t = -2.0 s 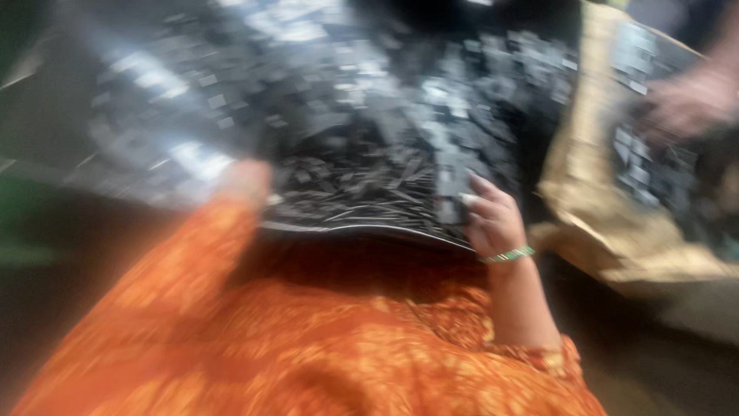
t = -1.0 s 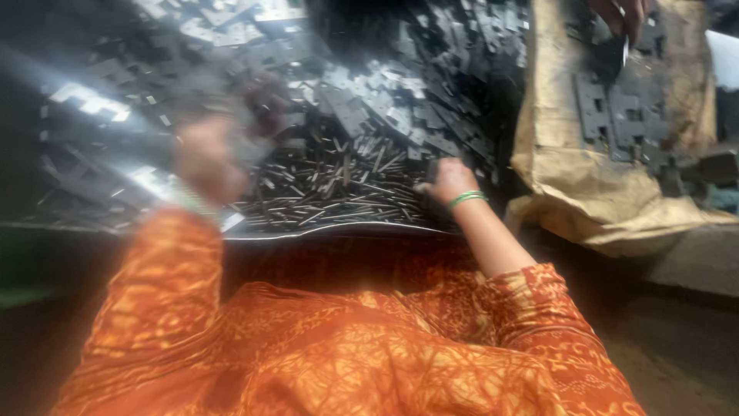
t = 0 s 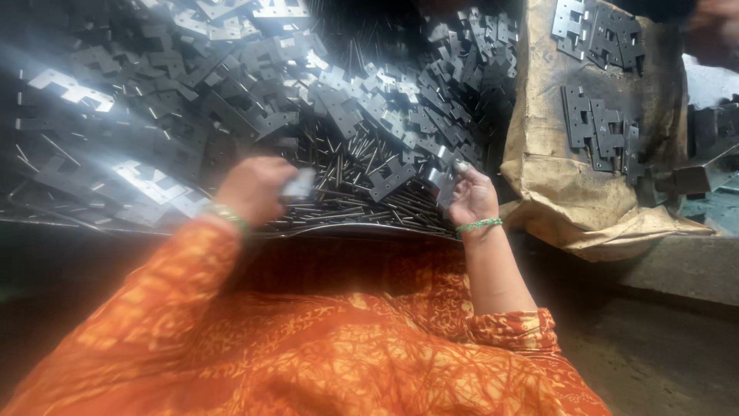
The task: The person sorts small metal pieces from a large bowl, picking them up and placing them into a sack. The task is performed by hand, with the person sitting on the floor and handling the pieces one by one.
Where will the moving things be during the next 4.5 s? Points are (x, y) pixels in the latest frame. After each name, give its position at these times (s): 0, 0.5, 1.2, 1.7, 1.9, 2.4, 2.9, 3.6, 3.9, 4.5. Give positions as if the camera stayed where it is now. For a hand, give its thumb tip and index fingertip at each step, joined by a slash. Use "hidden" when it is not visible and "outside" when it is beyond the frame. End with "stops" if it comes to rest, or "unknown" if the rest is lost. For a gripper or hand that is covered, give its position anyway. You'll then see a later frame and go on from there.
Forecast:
notched steel hinge leaf: (441, 176) (366, 159) (522, 134) (603, 137) (609, 115) (609, 115) (609, 115) hidden hidden hidden
notched steel hinge leaf: (297, 184) (271, 183) (500, 132) (579, 136) (579, 116) (579, 116) (579, 116) hidden hidden hidden
notched steel hinge leaf: hidden hidden hidden hidden hidden (404, 207) (432, 178) (351, 186) (578, 135) (604, 133)
notched steel hinge leaf: hidden hidden hidden hidden hidden (325, 168) (300, 156) (337, 186) (562, 134) (576, 126)
left hand: (287, 196)/(291, 185) (268, 164)/(281, 156) (232, 208)/(228, 185) (245, 223)/(238, 199) (288, 208)/(291, 203) (329, 162)/(317, 154) (294, 174)/(292, 157) (344, 208)/(341, 181) (232, 160)/(185, 124) (275, 215)/(282, 192)
right hand: (453, 168)/(449, 161) (368, 181)/(362, 182) (521, 161)/(534, 124) (618, 134)/(628, 115) (469, 167)/(459, 141) (415, 204)/(392, 194) (440, 191)/(442, 175) (357, 207)/(351, 178) (552, 153)/(560, 130) (471, 118)/(461, 106)

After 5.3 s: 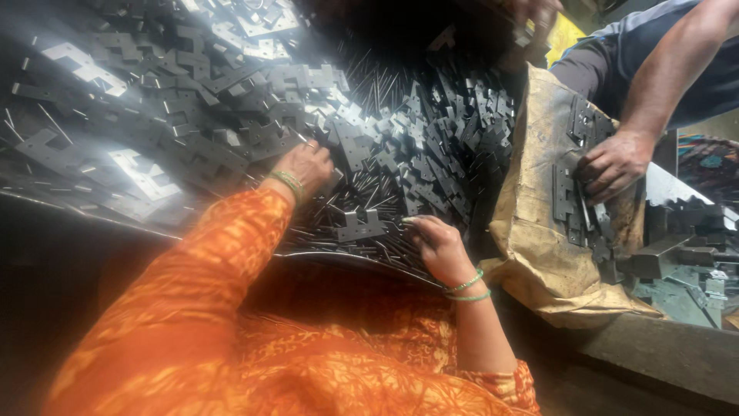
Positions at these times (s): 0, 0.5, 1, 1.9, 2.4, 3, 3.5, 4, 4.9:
notched steel hinge leaf: (416, 235) (445, 210) (404, 202) (594, 204) (594, 204) (594, 204) (594, 204) hidden hidden
notched steel hinge leaf: (327, 173) (305, 170) (385, 194) (573, 194) (573, 194) (573, 194) (573, 194) hidden hidden
notched steel hinge leaf: (360, 226) (360, 226) (360, 226) (359, 224) (430, 211) (443, 216) (357, 211) (654, 214) (593, 204)
notched steel hinge leaf: hidden hidden hidden hidden (341, 196) (355, 188) (346, 198) (640, 204) (574, 196)
left hand: (319, 171)/(325, 164) (325, 154)/(333, 149) (335, 205)/(334, 210) (302, 159)/(307, 144) (334, 203)/(327, 197) (350, 190)/(354, 182) (357, 182)/(372, 193) (245, 164)/(239, 151) (286, 149)/(290, 82)
right hand: (417, 235)/(409, 219) (451, 205)/(454, 187) (405, 226)/(408, 191) (380, 230)/(351, 210) (440, 216)/(441, 200) (453, 209)/(449, 198) (366, 234)/(357, 200) (627, 224)/(656, 219) (431, 170)/(434, 160)

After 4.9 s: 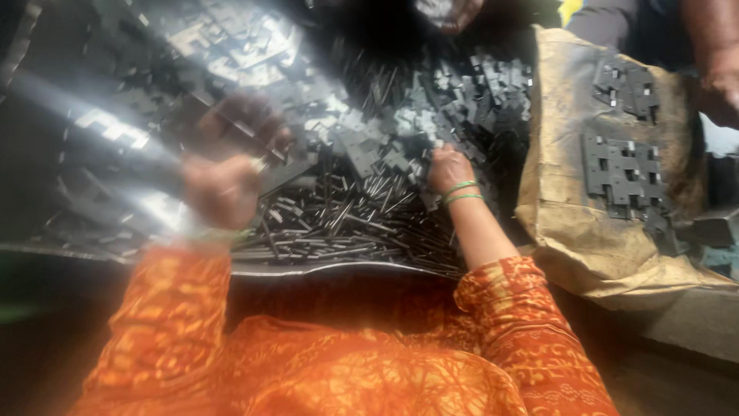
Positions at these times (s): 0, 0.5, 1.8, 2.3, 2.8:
notched steel hinge leaf: hidden (395, 233) (424, 238) (436, 201) (403, 202)
notched steel hinge leaf: hidden hidden (280, 210) (314, 222) (389, 205)
left hand: (266, 174)/(254, 111) (336, 182)/(335, 163) (303, 203)/(298, 185) (325, 211)/(333, 195) (367, 218)/(362, 193)
right hand: (438, 160)/(439, 149) (405, 246)/(401, 209) (432, 240)/(418, 222) (441, 197)/(442, 158) (413, 216)/(403, 186)

